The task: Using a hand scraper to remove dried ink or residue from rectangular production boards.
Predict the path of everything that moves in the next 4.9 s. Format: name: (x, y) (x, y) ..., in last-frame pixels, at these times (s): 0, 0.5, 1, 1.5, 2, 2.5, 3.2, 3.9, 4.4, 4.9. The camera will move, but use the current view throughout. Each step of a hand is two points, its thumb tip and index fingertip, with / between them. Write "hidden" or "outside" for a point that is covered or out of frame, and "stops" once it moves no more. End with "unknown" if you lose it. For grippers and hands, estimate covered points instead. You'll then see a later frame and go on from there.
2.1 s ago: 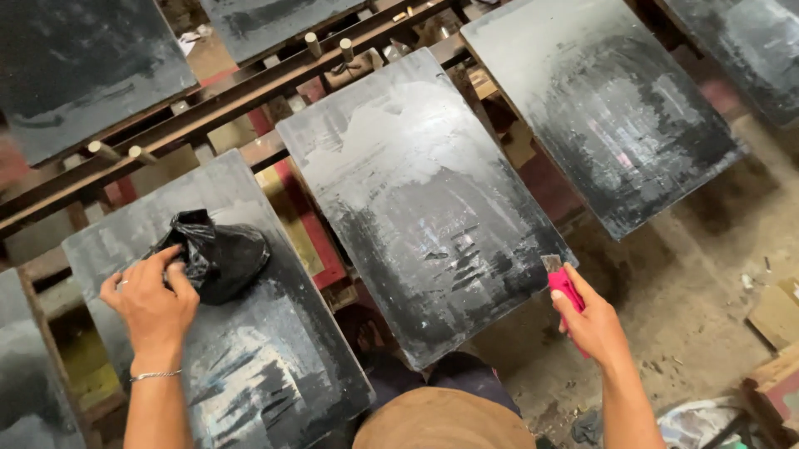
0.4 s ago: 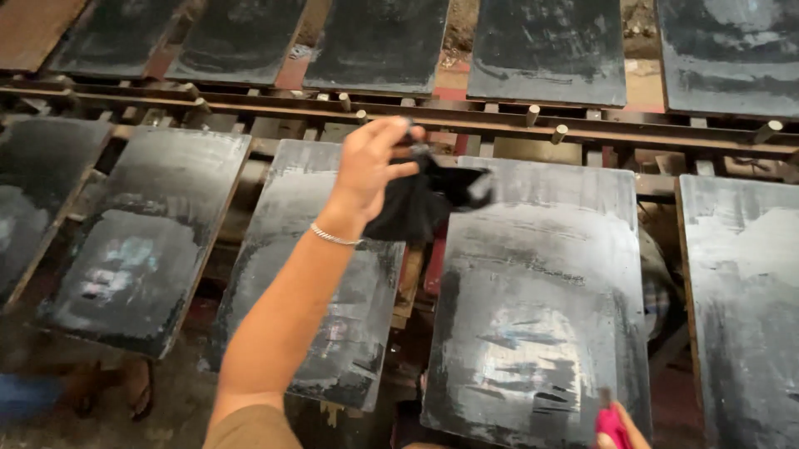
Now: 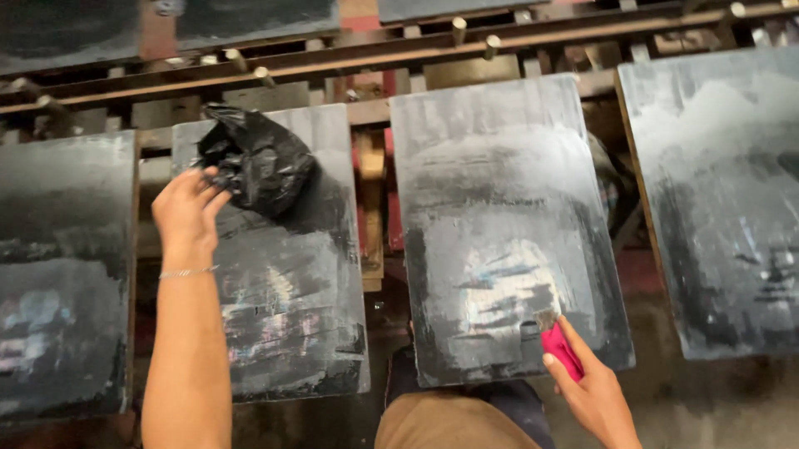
black plastic bag: (258, 162) (272, 175) stops
pink-handled scraper: (558, 345) (582, 387) (648, 382) (631, 365) (561, 357) (503, 365) (458, 378) (426, 223) (448, 310) (474, 372)
left hand: (200, 171)/(193, 169) (343, 287)/(346, 280) (642, 388)/(661, 406) (613, 370)/(632, 371) (549, 360)/(566, 363) (497, 367)/(512, 373) (450, 383)/(459, 394) (425, 227)/(427, 238) (449, 310)/(455, 322) (463, 368)/(470, 382)
right hand: (550, 359)/(559, 319) (586, 407)/(583, 361) (660, 408)/(645, 368) (668, 395)/(621, 361) (599, 392)/(557, 361) (523, 397)/(508, 375) (446, 408)/(457, 378) (417, 229)/(438, 226) (448, 330)/(452, 298) (469, 395)/(475, 368)

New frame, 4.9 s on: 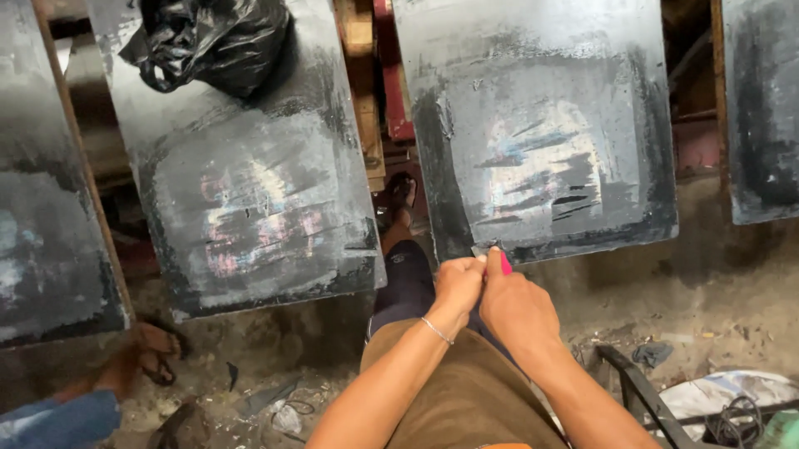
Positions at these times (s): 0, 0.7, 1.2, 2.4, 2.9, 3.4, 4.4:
pink-handled scraper: (496, 261) (462, 134) (449, 99) (476, 185) (455, 107) (538, 278) (519, 244)
clump of dried ink residue: hidden (451, 121) (449, 51) (445, 43) stops
left hand: (483, 258)/(490, 271) (456, 148)/(460, 156) (441, 56)/(452, 73) (466, 185)/(472, 194) (458, 76)/(466, 88) (465, 54)/(451, 85) (517, 243)/(531, 248)
right hand: (493, 283)/(497, 256) (461, 148)/(463, 154) (455, 115)/(458, 90) (464, 198)/(474, 179) (459, 124)/(462, 92) (536, 290)/(542, 249) (520, 268)/(512, 236)

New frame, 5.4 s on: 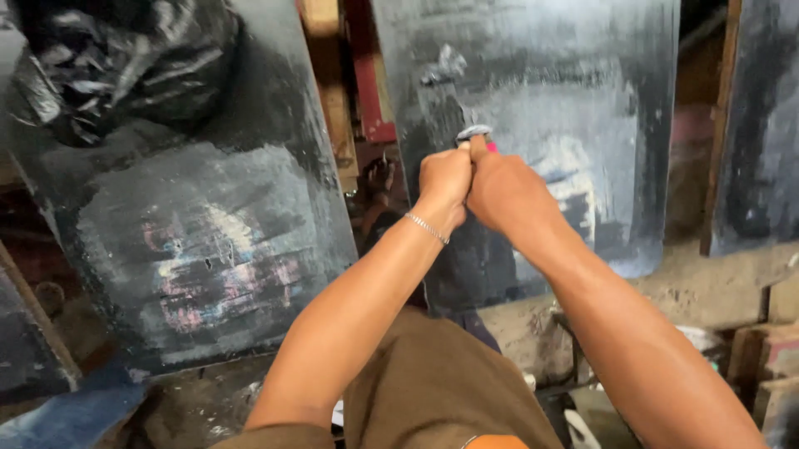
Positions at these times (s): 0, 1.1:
pink-handled scraper: (482, 147) (545, 316)
left hand: (469, 141)/(477, 152) (534, 317)/(539, 333)
right hand: (474, 167)/(478, 153) (539, 344)/(541, 303)

